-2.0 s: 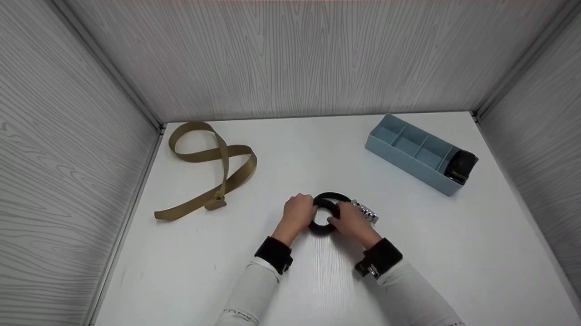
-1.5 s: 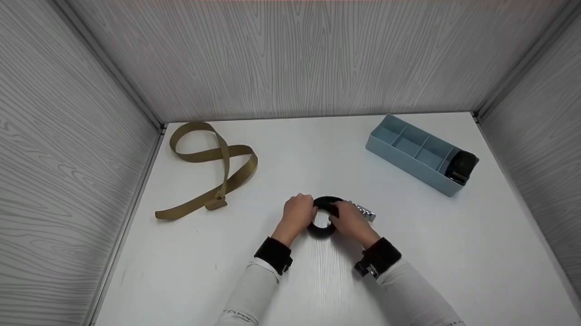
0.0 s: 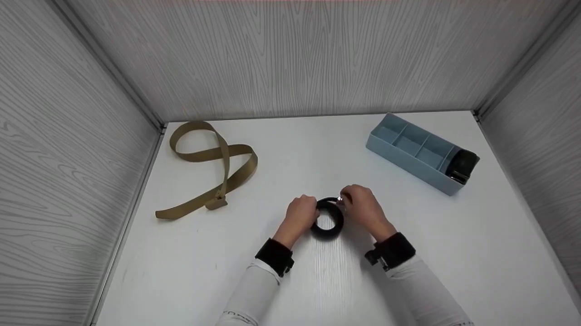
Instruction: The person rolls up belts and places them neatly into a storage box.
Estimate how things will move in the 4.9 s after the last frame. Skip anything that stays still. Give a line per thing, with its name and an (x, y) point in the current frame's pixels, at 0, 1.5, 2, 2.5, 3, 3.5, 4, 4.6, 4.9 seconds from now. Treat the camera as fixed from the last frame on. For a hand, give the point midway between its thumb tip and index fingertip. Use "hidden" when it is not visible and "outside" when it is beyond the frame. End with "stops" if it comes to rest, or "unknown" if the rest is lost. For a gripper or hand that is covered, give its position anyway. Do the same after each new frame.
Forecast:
black belt with silver buckle: (327, 218) (326, 203) (329, 207) (342, 201) (388, 165) (440, 136) (441, 144) (435, 157) (435, 156)
left hand: (310, 207) (321, 184) (321, 187) (314, 201) (293, 209) stops
right hand: (336, 193) (326, 193) (328, 196) (344, 189) (392, 153) (446, 126) (444, 135) (438, 145) (432, 145)

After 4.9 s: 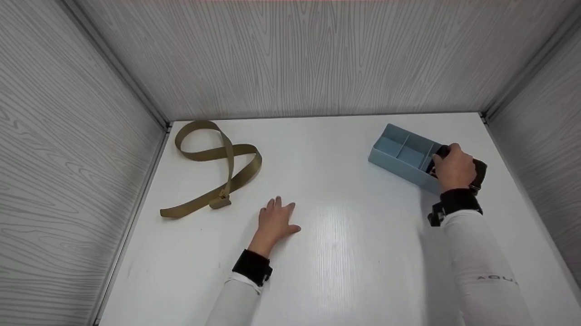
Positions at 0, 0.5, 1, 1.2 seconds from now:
left hand: (293, 212) (292, 211) (260, 185) (247, 180)
right hand: (438, 148) (434, 146) (386, 167) (372, 180)

